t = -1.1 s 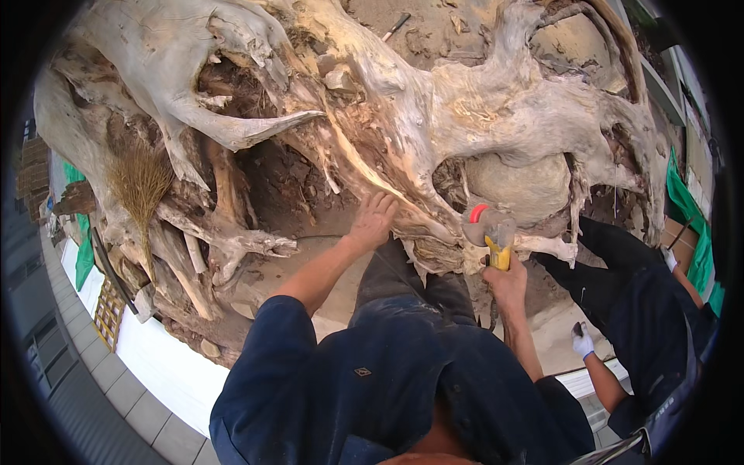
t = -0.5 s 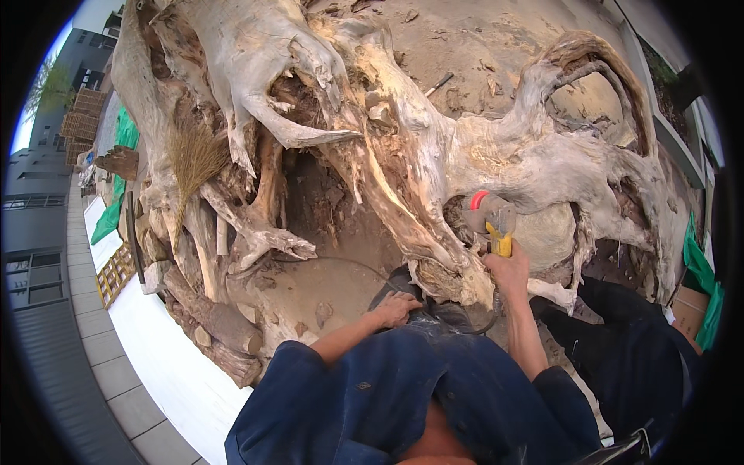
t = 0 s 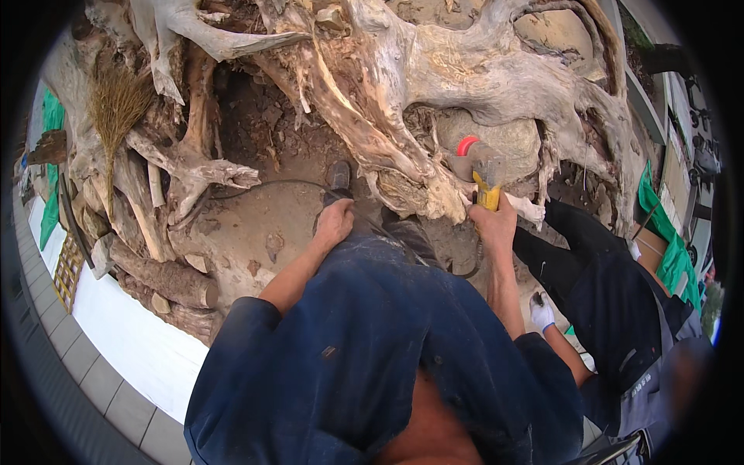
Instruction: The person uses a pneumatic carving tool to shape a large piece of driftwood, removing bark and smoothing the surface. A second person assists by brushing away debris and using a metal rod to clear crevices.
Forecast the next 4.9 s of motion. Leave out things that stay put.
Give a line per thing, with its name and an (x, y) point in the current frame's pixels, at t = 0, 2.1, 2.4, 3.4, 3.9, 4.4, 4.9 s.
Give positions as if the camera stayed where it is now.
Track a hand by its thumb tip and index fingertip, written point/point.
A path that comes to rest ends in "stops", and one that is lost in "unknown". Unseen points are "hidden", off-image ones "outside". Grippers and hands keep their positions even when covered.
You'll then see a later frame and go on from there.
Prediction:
yellow pneumatic grinder with red wire brush: (485, 177) (363, 251) (345, 242) (325, 232) (284, 187) (262, 206) (230, 220)
left hand: (348, 211)/(351, 202) (303, 169)/(304, 164) (307, 129)/(304, 130) (316, 133)/(316, 135) (307, 246)/(322, 236) (322, 265)/(339, 258) (337, 278)/(356, 273)
right hand: (475, 206)/(477, 195) (366, 281)/(378, 266) (343, 274)/(354, 259) (323, 257)/(334, 242) (286, 218)/(301, 199) (277, 238)/(284, 212) (255, 250)/(256, 218)

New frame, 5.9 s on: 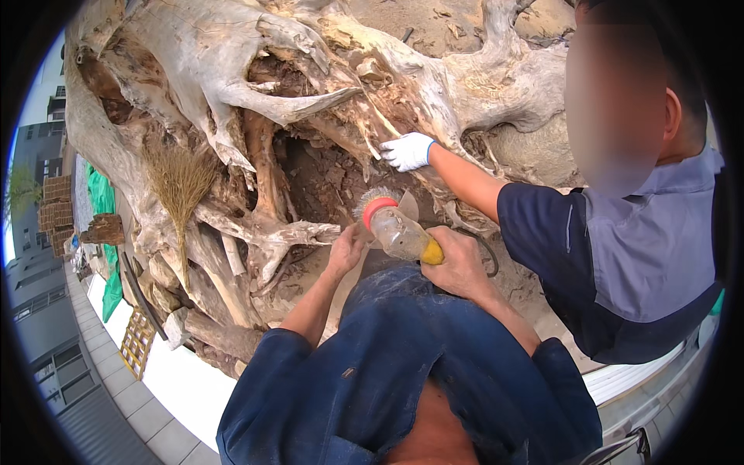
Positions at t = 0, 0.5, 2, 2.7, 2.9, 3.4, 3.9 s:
yellow pneumatic grinder with red wire brush: (405, 236) (449, 258) (464, 251) (469, 244) (469, 237) (466, 190) (496, 61)
left hand: (362, 243)/(358, 228) (391, 204)/(407, 194) (352, 229)/(351, 225) (359, 224)/(358, 214) (365, 212)/(364, 203) (381, 176)/(382, 173) (496, 220)/(505, 209)
right hand: (426, 258)/(428, 236) (450, 284)/(460, 271) (469, 279)/(477, 272) (471, 271)/(478, 261) (470, 262)/(478, 252) (464, 215)/(472, 209) (483, 85)/(484, 83)

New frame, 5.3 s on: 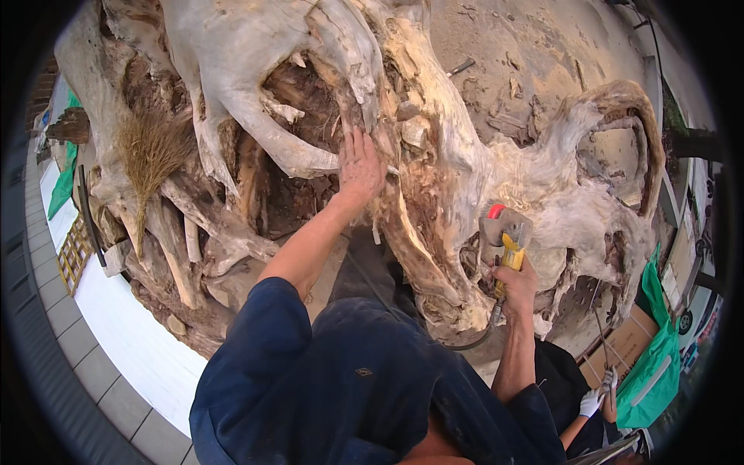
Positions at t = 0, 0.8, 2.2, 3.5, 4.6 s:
yellow pneumatic grinder with red wire brush: (510, 242) (485, 229) (467, 206) (422, 135) (417, 121)
left hand: (376, 164)/(370, 139) (371, 107)/(364, 105) (332, 107)/(333, 108) (451, 155)/(425, 150) (440, 132)/(433, 131)
right hand: (496, 270)/(499, 250) (478, 257)/(480, 247) (469, 232)/(473, 222) (425, 163)/(426, 158) (426, 143)/(435, 138)

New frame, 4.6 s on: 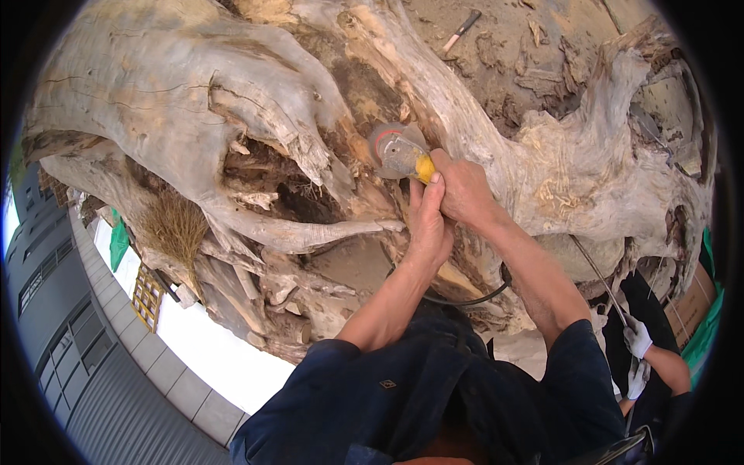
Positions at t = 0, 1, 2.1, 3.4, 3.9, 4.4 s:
yellow pneumatic grinder with red wire brush: (409, 158) (414, 165) (403, 163) (413, 190) (426, 199) (418, 187)
left hand: (436, 177)/(434, 162) (439, 174)/(432, 164) (424, 178)/(424, 171) (426, 204)/(429, 194) (436, 215)/(437, 206) (430, 202)/(433, 197)
right hand: (428, 183)/(439, 170) (431, 180)/(438, 178) (411, 182)/(405, 190) (417, 207)/(415, 207) (427, 216)/(423, 214) (417, 207)/(412, 210)

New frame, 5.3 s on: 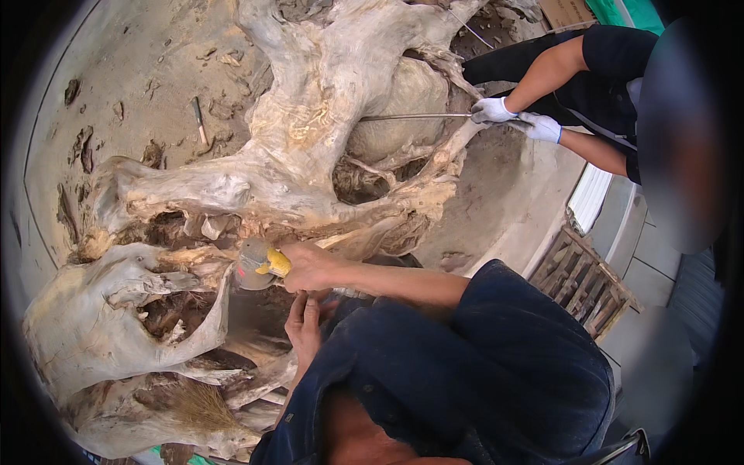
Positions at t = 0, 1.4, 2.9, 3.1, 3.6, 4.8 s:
yellow pneumatic grinder with red wire brush: (266, 262) (327, 289) (332, 270) (328, 267) (321, 259) (248, 253)
left hand: (310, 298)/(311, 287) (367, 324)/(361, 309) (355, 315)/(354, 300) (336, 306)/(344, 300) (325, 312)/(327, 297) (285, 279)/(274, 262)
right hand: (294, 280)/(282, 264) (351, 311)/(344, 297) (354, 294)/(348, 280) (345, 296)/(341, 280) (337, 287)/(330, 276) (263, 276)/(262, 272)

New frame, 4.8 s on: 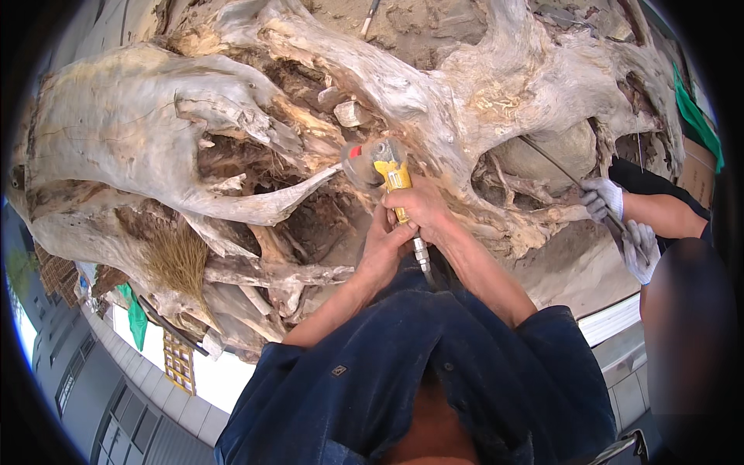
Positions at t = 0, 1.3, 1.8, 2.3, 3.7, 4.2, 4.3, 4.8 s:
yellow pneumatic grinder with red wire brush: (389, 169) (366, 135) (356, 123) (343, 114) (329, 114) (340, 125) (334, 118) (342, 118)
left hand: (415, 222)/(404, 195) (389, 168)/(375, 157) (382, 151)/(372, 143) (371, 140)/(362, 134) (364, 147)/(340, 133) (379, 158)/(354, 145) (370, 152)/(344, 139) (377, 154)/(354, 138)
right hand: (389, 200)/(386, 194) (366, 161)/(364, 166) (359, 147)/(360, 153) (348, 137)/(349, 144) (339, 138)/(340, 132) (348, 149)/(348, 149) (340, 145)/(339, 144) (345, 145)/(346, 145)

